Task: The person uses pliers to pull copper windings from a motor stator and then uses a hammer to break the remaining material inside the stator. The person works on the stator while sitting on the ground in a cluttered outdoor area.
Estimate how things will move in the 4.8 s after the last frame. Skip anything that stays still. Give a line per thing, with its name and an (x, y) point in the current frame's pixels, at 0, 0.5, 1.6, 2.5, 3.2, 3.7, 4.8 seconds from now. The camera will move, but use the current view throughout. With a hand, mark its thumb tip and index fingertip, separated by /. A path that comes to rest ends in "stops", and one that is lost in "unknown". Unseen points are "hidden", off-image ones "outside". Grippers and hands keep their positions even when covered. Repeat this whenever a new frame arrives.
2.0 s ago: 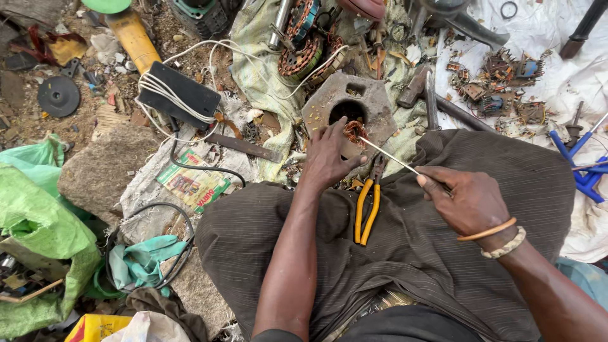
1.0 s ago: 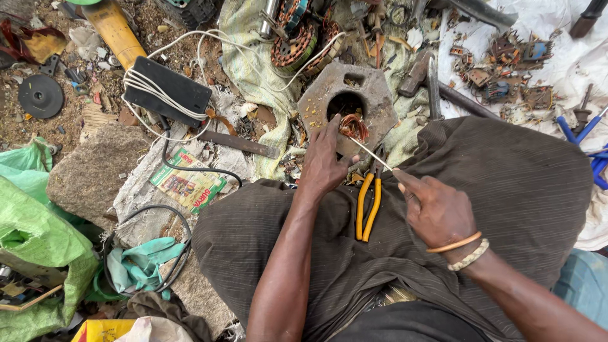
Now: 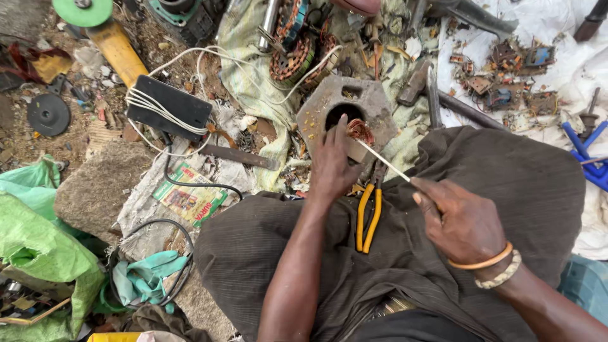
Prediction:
small stator with copper windings: (356, 137) (359, 145) (355, 157) (338, 148) (345, 148) stops
screwdriver with orange handle: (404, 177) (405, 168) (409, 158) (468, 88) stops
steel chisel: (433, 97) (433, 97) (433, 97) (427, 93) (369, 135) hidden (341, 127)
left hand: (360, 167)/(348, 116) (345, 119)/(344, 127) (336, 143)/(342, 145) (338, 172)/(319, 135) (360, 178)/(330, 127) (371, 180)/(325, 129) (364, 163)/(337, 126)
right hand: (418, 199)/(416, 183) (427, 193)/(413, 173) (452, 174)/(401, 154) (425, 111)/(441, 101) (373, 136)/(378, 132) (372, 145)/(359, 140) (446, 109)/(460, 98)

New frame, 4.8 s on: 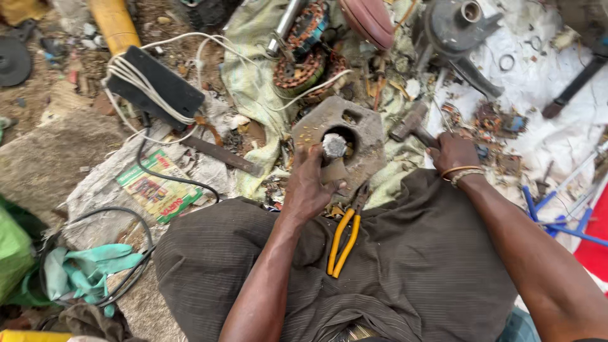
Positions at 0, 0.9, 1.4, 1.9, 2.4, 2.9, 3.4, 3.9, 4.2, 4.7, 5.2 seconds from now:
small stator with copper windings: (332, 168) (331, 153) (332, 156) (333, 153) (334, 154) (333, 149) (332, 148) (333, 147) (333, 148) (335, 151) (337, 159)
steel chisel: (333, 147) (354, 142) (355, 148) (356, 149) (355, 154) (353, 166) (352, 178) (349, 159) (339, 154) (348, 161) (357, 160)
metal-handled hammer: (427, 139) (496, 89) (484, 111) (443, 106) (428, 184) (422, 221) (424, 227) (393, 214) (396, 244) (396, 244) (397, 214)
left hand: (347, 186)/(328, 145) (349, 182)/(339, 143) (350, 179)/(342, 143) (346, 179)/(345, 141) (348, 177)/(349, 147) (351, 184)/(358, 164) (338, 179)/(356, 164) (344, 180)/(345, 145) (341, 171)/(333, 124) (351, 175)/(317, 117) (349, 175)/(353, 149)
right hand: (427, 149)/(440, 142) (486, 66)/(468, 88) (461, 54)/(448, 97) (431, 63)/(422, 94) (412, 138)/(421, 169) (389, 200)/(412, 222) (413, 202)/(406, 222) (378, 198)/(403, 171) (342, 172)/(338, 140) (348, 169)/(358, 149) (377, 182)/(407, 154)

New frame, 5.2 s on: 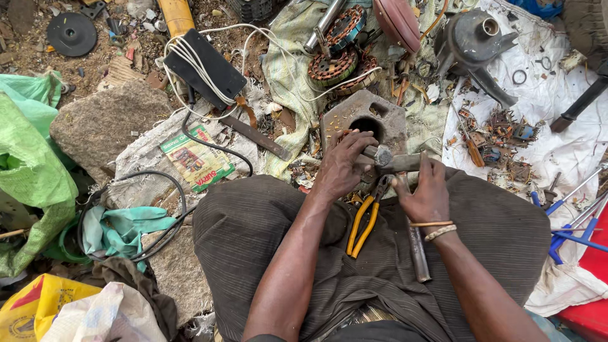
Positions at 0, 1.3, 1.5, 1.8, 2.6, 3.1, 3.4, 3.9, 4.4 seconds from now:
small stator with copper windings: (359, 152) hidden hidden hidden hidden (357, 138) (353, 137) (344, 133) (343, 137)
steel chisel: (377, 154) (370, 161) (374, 160) (372, 161) (369, 157) (371, 167) (366, 164) (358, 159) (353, 155)
metal-handled hammer: (411, 209) (437, 208) (497, 182) (445, 221) (414, 239) (445, 217) (413, 226) (437, 209) (454, 150)
left hand: (369, 169)/(375, 143) (369, 169)/(374, 149) (364, 166)/(374, 150) (364, 161)/(376, 151) (359, 164)/(373, 147) (363, 167)/(373, 155) (367, 169)/(373, 158) (354, 161)/(364, 148) (338, 144)/(339, 115)
right hand: (393, 179)/(423, 154) (406, 196)/(407, 189) (471, 181)/(468, 149) (414, 194)/(413, 190) (393, 220)/(397, 194) (414, 197)/(418, 174) (393, 204)/(396, 190) (418, 201)/(428, 172) (395, 147)/(398, 131)

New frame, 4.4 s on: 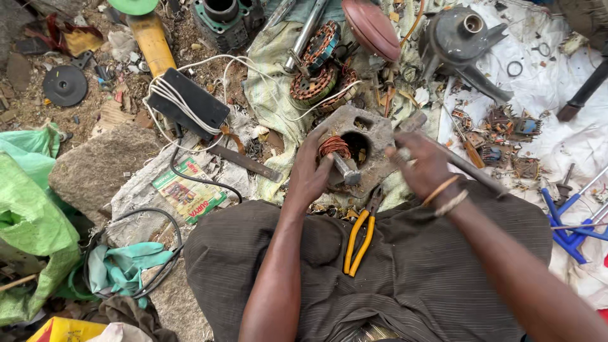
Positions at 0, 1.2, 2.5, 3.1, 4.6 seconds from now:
small stator with copper windings: (333, 151) (352, 176) (338, 165) (346, 165) (329, 162)
steel chisel: (345, 168) (415, 150) stops
yellow-handled pliers: (361, 233) (361, 233) (361, 233) (363, 228) (434, 260)
left hand: (329, 159)/(326, 130) (346, 179)/(346, 167) (339, 173)/(337, 161) (359, 174)/(342, 150) (321, 327)/(319, 316)
right hand: (388, 156)/(390, 139) (337, 203)/(349, 166) (355, 220)/(375, 203) (364, 215)/(378, 206) (415, 232)/(405, 215)

